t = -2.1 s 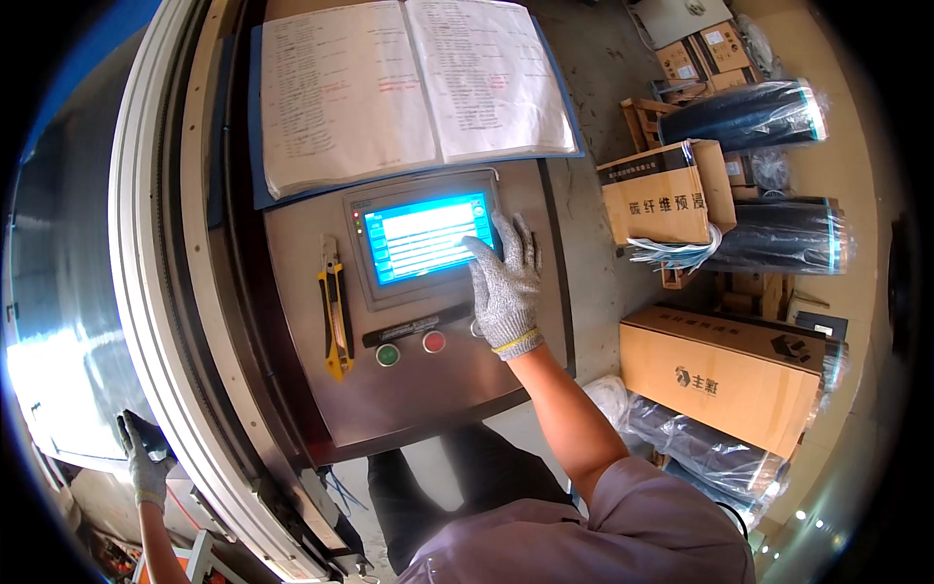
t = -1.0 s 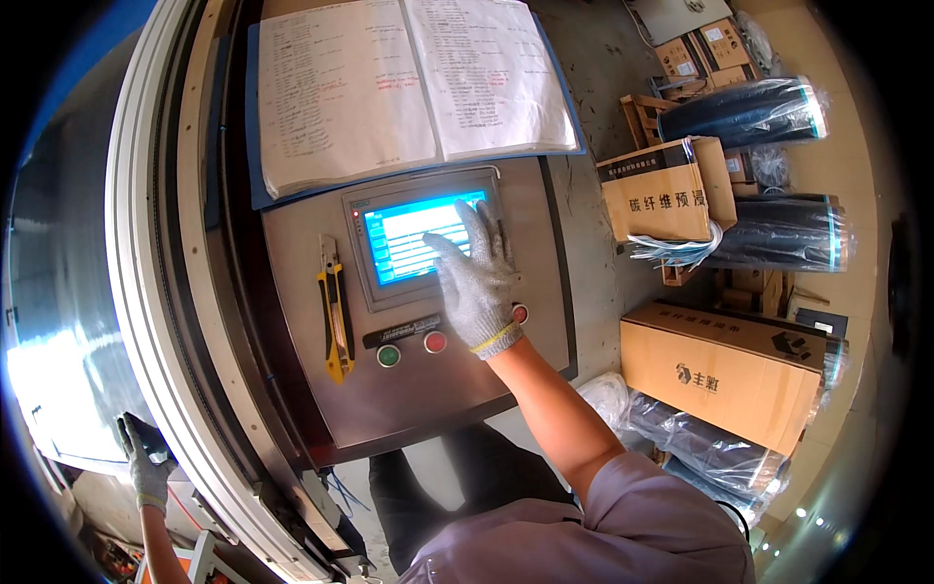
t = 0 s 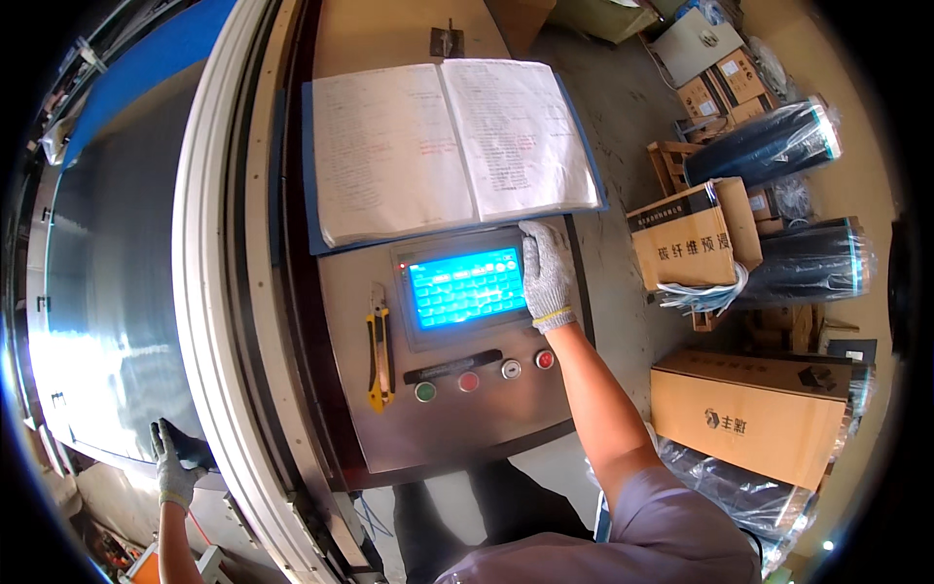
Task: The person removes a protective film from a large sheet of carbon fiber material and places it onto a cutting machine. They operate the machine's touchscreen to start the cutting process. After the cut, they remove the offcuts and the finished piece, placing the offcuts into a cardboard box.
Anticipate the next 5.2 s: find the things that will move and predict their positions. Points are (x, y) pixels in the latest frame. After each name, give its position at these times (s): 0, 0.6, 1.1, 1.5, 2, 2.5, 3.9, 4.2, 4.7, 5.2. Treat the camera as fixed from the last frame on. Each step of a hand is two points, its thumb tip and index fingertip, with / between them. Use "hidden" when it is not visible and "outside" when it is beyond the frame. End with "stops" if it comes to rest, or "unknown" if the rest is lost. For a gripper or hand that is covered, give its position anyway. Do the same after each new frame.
left hand: (205, 478)/(157, 420) (205, 474)/(159, 419) (212, 460)/(163, 409) stops
right hand: (528, 242)/(526, 229) (412, 449)/(401, 430) (360, 451)/(347, 426) (356, 453)/(346, 431) (357, 454)/(348, 433) (356, 457)/(343, 433) (436, 379)/(460, 366) stops

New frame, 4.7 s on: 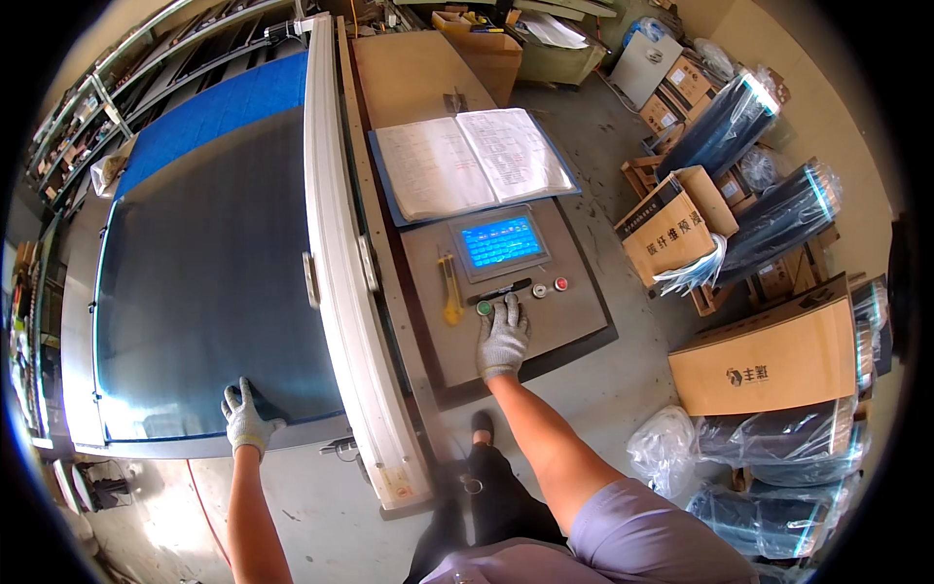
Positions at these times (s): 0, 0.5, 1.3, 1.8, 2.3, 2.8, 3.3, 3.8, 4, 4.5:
bunch of light blue offcut strips: hidden hidden hidden hidden hidden (380, 256) (399, 267) (415, 375) (425, 376) (439, 382)
right hand: (489, 317)/(501, 305) (488, 316)/(500, 304) (492, 323)/(502, 302) (489, 316)/(501, 305) (488, 315)/(501, 305) (483, 329)/(493, 309) (464, 373)/(460, 370) (511, 497)/(507, 491) (507, 489)/(504, 483) (473, 384)/(456, 404)

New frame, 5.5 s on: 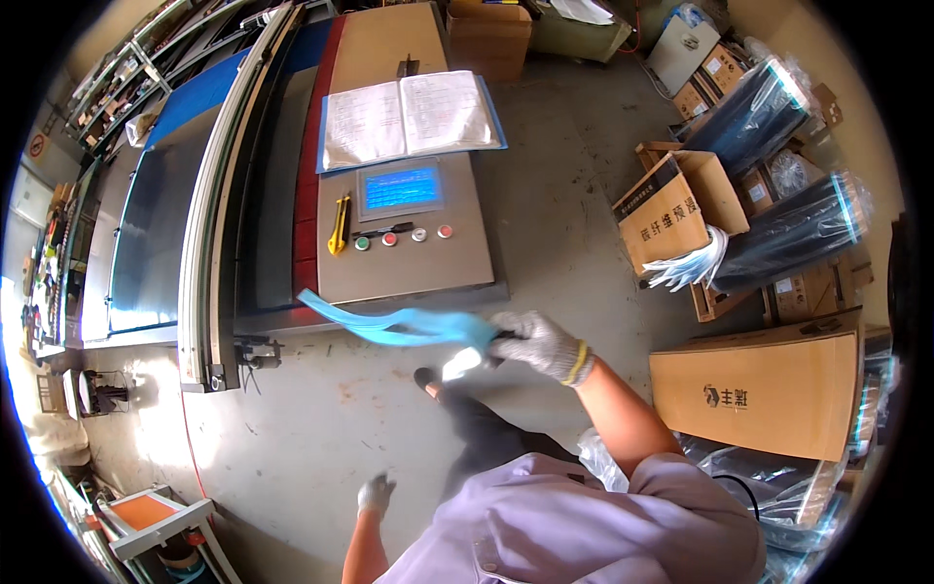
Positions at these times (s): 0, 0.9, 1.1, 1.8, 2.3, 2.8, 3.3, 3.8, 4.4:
bunch of light blue offcut strips: (416, 324) (770, 207) (767, 191) (694, 203) (694, 203) (694, 203) (694, 203) (693, 194) (671, 203)
left hand: (395, 485)/(385, 476) (519, 383)/(511, 382) (543, 351)/(532, 352) (584, 328)/(566, 328) (582, 316)/(569, 317) (595, 262)/(582, 262) (582, 217)/(571, 220) (590, 200)/(580, 205) (569, 215)/(556, 220)
right hand: (490, 349)/(478, 343) (782, 214)/(784, 206) (777, 202)/(778, 197) (730, 225)/(733, 225) (651, 321)/(650, 327) (717, 257)/(715, 264) (701, 243)/(701, 245) (705, 229)/(704, 229) (663, 208)/(663, 205)

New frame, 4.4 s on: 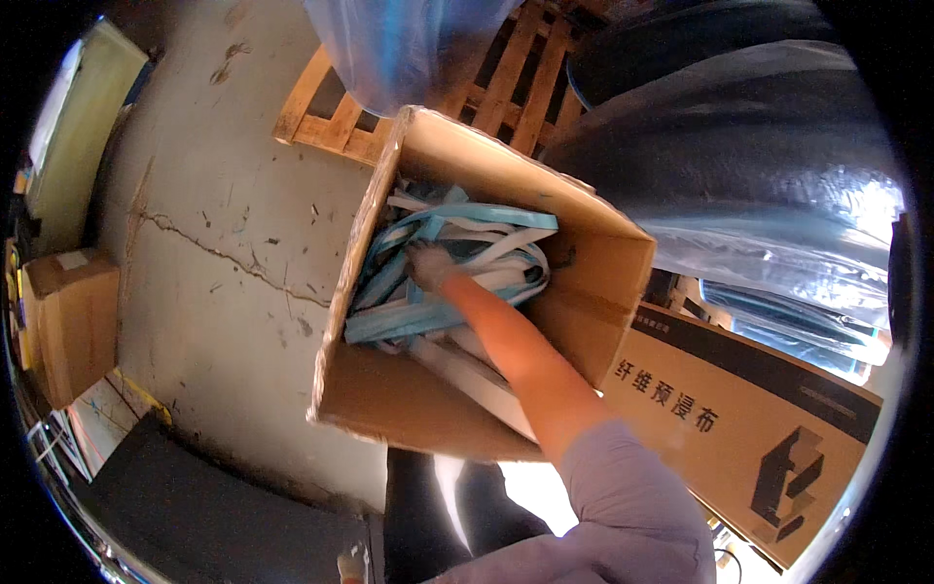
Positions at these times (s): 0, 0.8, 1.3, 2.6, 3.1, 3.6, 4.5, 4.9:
bunch of light blue offcut strips: (420, 312) (421, 313) (426, 304) (429, 303) (424, 297) (428, 305) (476, 349) (476, 349)
left hand: (364, 545)/(361, 543) (380, 552)/(381, 552) (375, 548)/(375, 547) (360, 543)/(360, 540) (360, 542)/(361, 543) (372, 540)/(371, 539) (402, 552)/(399, 552) outside
right hand: (414, 266)/(408, 248) (430, 266)/(429, 254) (447, 250)/(453, 229) (470, 236)/(473, 210) (458, 275)/(462, 259) (486, 262)/(512, 247) (420, 523)/(426, 513) (532, 531)/(530, 526)

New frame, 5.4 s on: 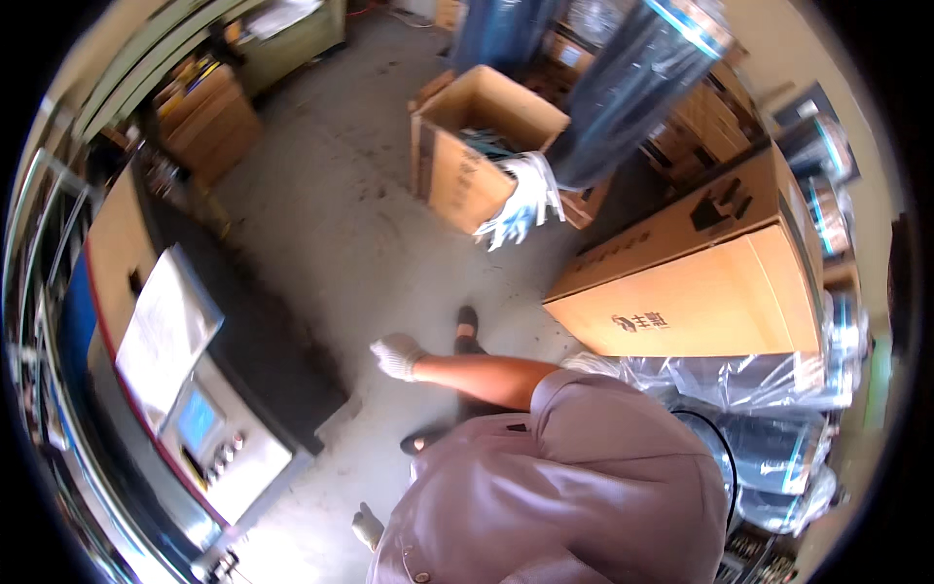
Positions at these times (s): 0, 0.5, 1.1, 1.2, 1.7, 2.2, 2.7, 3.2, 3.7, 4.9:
black marker pen: hidden (210, 461) (210, 461) (210, 461) (219, 457) (205, 502) (224, 512) (218, 507) (210, 537) (185, 550)
left hand: (363, 505)/(370, 518) outside (292, 569)/(303, 571) (257, 545)/(266, 548) (222, 466)/(218, 461) (220, 514)/(214, 511) (235, 524)/(228, 521) (229, 517)/(220, 514) (218, 539)/(210, 533) (217, 576)/(217, 576)
right hand: (380, 359)/(380, 359) (291, 473)/(287, 460) (269, 456)/(270, 447) (271, 455)/(273, 447) (270, 461)/(271, 454) (261, 452)/(269, 453) (265, 453)/(269, 455) (263, 448)/(270, 448) (221, 520)/(221, 519) (186, 548)/(185, 545)

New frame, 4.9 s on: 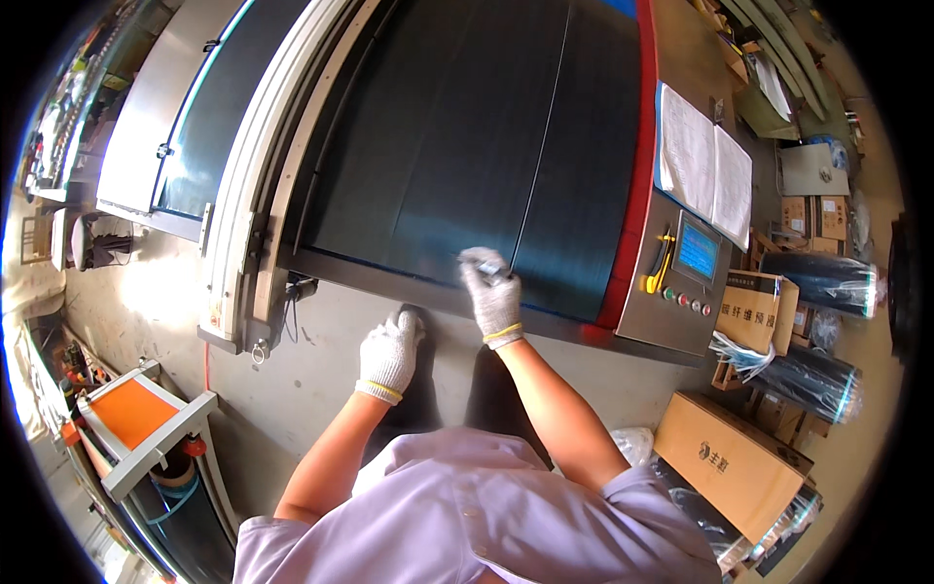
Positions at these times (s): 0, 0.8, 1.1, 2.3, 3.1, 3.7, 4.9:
black marker pen: (492, 272) (491, 283) (641, 174) (635, 35) (655, 206) (632, 328) (686, 286)
left hand: (419, 332)/(411, 330) (414, 321)/(400, 316) (458, 242)/(453, 231) (465, 199)/(460, 189) (550, 227)/(535, 214) (598, 356)/(587, 340) (497, 340)/(486, 345)
right hand: (471, 263)/(472, 257) (471, 272)/(473, 270) (626, 155)/(628, 146) (630, 27)/(628, 32) (658, 196)/(653, 197) (641, 342)/(637, 337) (648, 265)/(658, 266)

